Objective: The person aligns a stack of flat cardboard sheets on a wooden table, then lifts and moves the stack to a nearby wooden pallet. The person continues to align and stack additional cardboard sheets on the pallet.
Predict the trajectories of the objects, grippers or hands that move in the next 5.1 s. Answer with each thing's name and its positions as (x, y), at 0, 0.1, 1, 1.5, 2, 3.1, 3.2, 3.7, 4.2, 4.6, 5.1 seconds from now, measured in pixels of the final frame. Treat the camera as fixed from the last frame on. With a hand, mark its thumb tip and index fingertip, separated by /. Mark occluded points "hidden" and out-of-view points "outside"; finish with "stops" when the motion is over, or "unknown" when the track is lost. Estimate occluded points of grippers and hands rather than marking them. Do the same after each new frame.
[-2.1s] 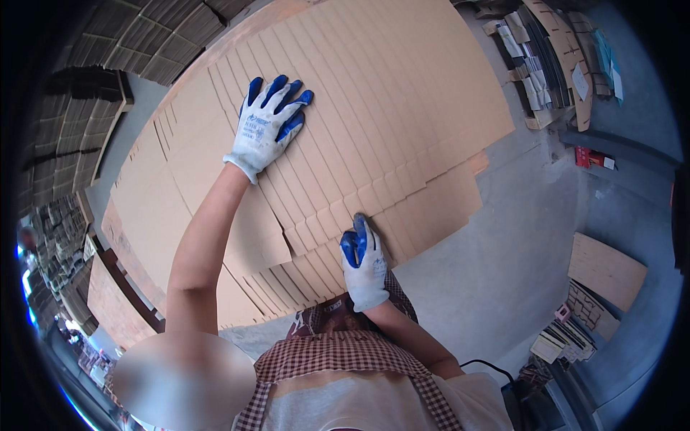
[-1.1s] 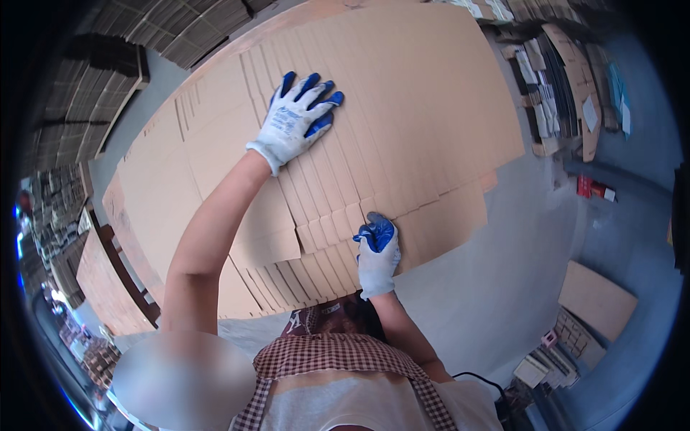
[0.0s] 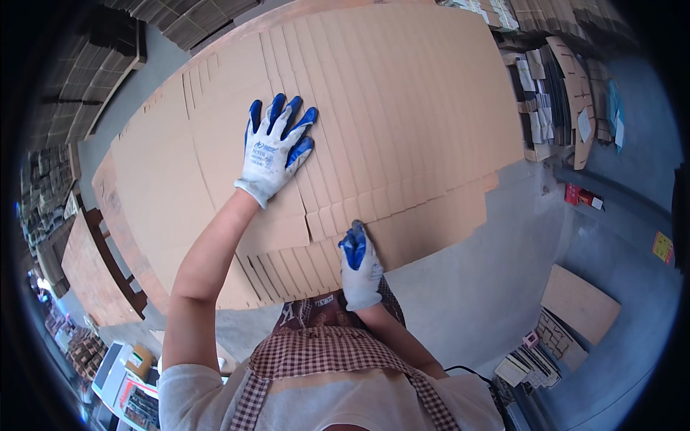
fanned stack of cardboard sheets: (377, 124) (376, 125) (379, 123) (381, 123) (380, 123) (379, 113) (378, 112) (371, 114) (378, 116) (378, 104) (384, 100)
left hand: (306, 143)/(314, 112) (307, 143)/(314, 112) (309, 145)/(316, 112) (308, 146)/(316, 113) (334, 147)/(346, 116) (367, 129)/(385, 104) (373, 118)/(390, 91) (384, 100)/(399, 74) (326, 178)/(336, 143) (404, 187)/(410, 160) (292, 236)/(273, 209)
right hand: (342, 246)/(357, 229) (339, 247)/(355, 228) (342, 235)/(351, 220) (346, 234)/(355, 221) (371, 237)/(384, 219) (393, 183)/(405, 165) (419, 195)/(432, 181) (419, 210)/(415, 205) (426, 203)/(438, 191) (414, 171)/(429, 140) (367, 177)/(370, 142)

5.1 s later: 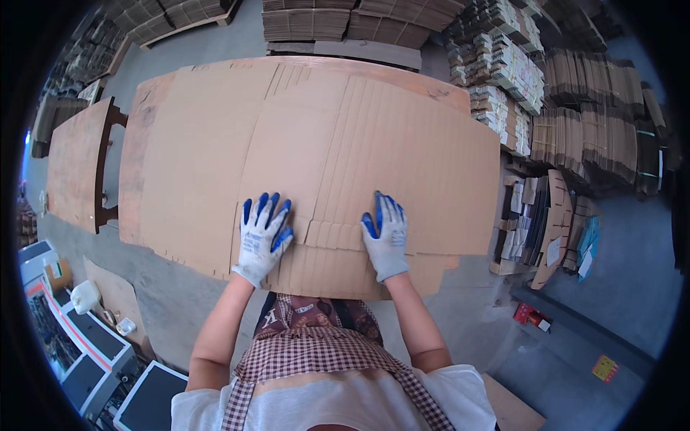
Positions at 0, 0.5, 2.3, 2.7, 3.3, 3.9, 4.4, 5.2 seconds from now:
fanned stack of cardboard sheets: (397, 172) (372, 171) (141, 155) stops
left hand: (289, 233)/(288, 203) (292, 225)/(288, 196) (212, 356)/(221, 359) (143, 316)/(149, 313) (118, 309)/(124, 308) (52, 247)/(55, 244) (49, 216)/(52, 217) unknown
right hand: (367, 217)/(381, 193) (311, 222)/(323, 195) (160, 216)/(155, 198) (105, 265)/(100, 257) (59, 267)/(60, 260) (43, 249)/(43, 243) (34, 211)/(36, 204) unknown

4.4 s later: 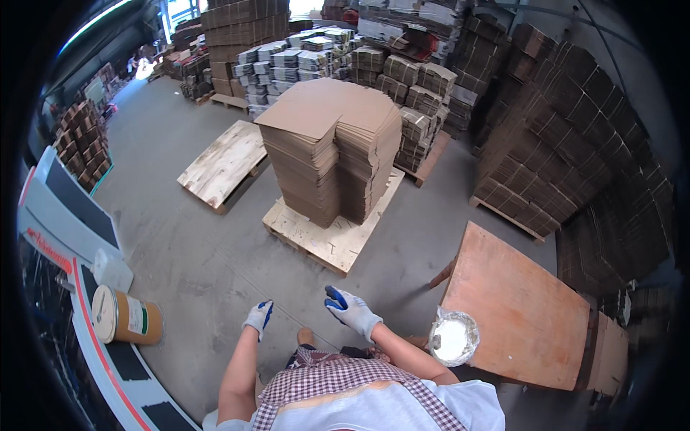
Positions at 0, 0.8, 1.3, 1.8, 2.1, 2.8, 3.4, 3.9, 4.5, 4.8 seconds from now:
stack of notched cardboard box blanks: (329, 110) (310, 99) (317, 117) (319, 122) (314, 113) (335, 114) (515, 145) (523, 252) (468, 287) (474, 284)
plastic-lined glue bowl with brush: (453, 338) (453, 338) (453, 338) (453, 338) (453, 338) (453, 338) (453, 338) (453, 338) (439, 342) (432, 342)
left hand: (260, 301)/(259, 304) (249, 125)/(241, 121) (266, 118)/(259, 121) (261, 117)/(259, 122) (263, 104)/(264, 113) (249, 120)/(253, 129) (424, 99)/(428, 102) (532, 192)/(529, 197) (510, 246)/(505, 245) (520, 248)/(516, 245)
right hand: (314, 305)/(317, 287) (357, 136)/(364, 133) (367, 146)/(375, 156) (371, 143)/(375, 158) (376, 147)/(380, 162) (390, 163)/(386, 174) (547, 243)/(540, 245) (471, 300)/(459, 299) (386, 338)/(382, 342) (389, 343)/(387, 345)

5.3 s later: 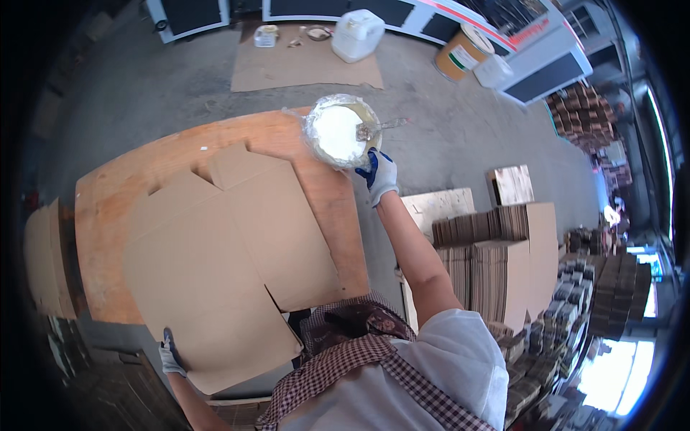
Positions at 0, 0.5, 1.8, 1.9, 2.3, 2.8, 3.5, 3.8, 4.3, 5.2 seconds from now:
stack of notched cardboard box blanks: (226, 264) (221, 225) (153, 221) (197, 222) (247, 223) (246, 230) (241, 172) (243, 177) (234, 168) (289, 218)
plastic-lined glue bowl with brush: (342, 131) (406, 230) (406, 215) stops
left hand: (163, 328)/(170, 329) (145, 282)/(157, 281) (131, 291)/(143, 288) (135, 288)/(147, 284) (164, 283)/(175, 282) (182, 291)/(174, 281) (142, 257)/(149, 250) (146, 255)/(154, 251) (157, 244)/(158, 235) (204, 253)/(203, 259)
right hand: (372, 151)/(368, 150) (414, 250)/(412, 248) (407, 240)/(396, 241) (402, 240)/(388, 239) (351, 203)/(355, 196) (366, 194)/(368, 200) (410, 202)/(405, 187) (407, 203)/(402, 189) (413, 196)/(400, 187) (392, 198)/(397, 216)

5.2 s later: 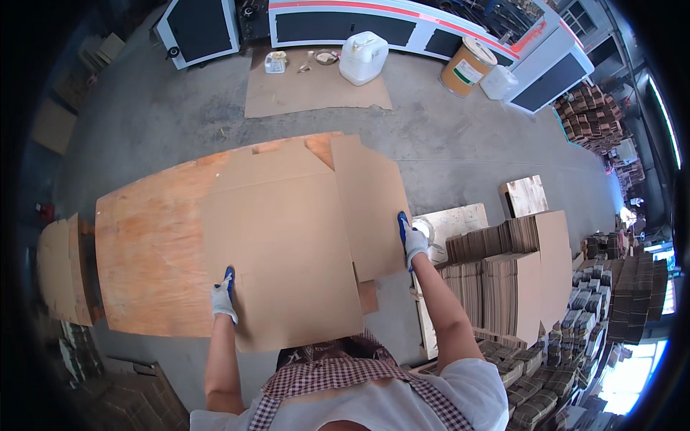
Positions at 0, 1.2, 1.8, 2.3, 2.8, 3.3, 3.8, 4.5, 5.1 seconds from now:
stack of notched cardboard box blanks: (302, 237) (299, 227) (319, 230) (342, 226) (355, 227) (361, 226) stops
left hand: (222, 271)/(221, 276) (322, 249)/(330, 236) (349, 253)/(356, 230) (384, 252)/(396, 220) (373, 257)/(383, 220) (383, 255)/(394, 224) (370, 260)/(382, 224) (380, 255)/(392, 225) (389, 251)/(396, 222)
right hand: (400, 214)/(406, 231) (360, 259)/(382, 252) (392, 256)/(379, 254) (384, 264)/(369, 262) (407, 252)/(386, 247) (395, 253)/(391, 241) (396, 253)/(392, 242) (393, 252)/(389, 242) (389, 252)/(389, 239)

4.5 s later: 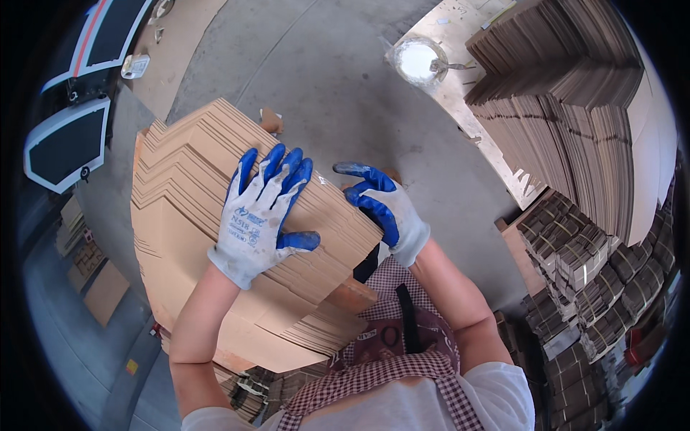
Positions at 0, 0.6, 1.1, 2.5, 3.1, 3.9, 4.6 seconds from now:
stack of notched cardboard box blanks: (246, 234) (246, 233) (247, 232) (240, 227) (239, 226) (242, 233) (228, 251)
left hand: (320, 242)/(307, 164) (323, 236)/(305, 159) (322, 235)/(304, 161) (331, 273)/(326, 203) (345, 278)/(339, 214) (294, 274)/(280, 212) (346, 301)/(331, 256)
right hand: (352, 196)/(342, 170) (347, 198)/(338, 165) (347, 202)/(333, 175) (335, 206)/(329, 173) (336, 211)/(340, 166) (401, 174)/(382, 152) (342, 227)/(353, 170)

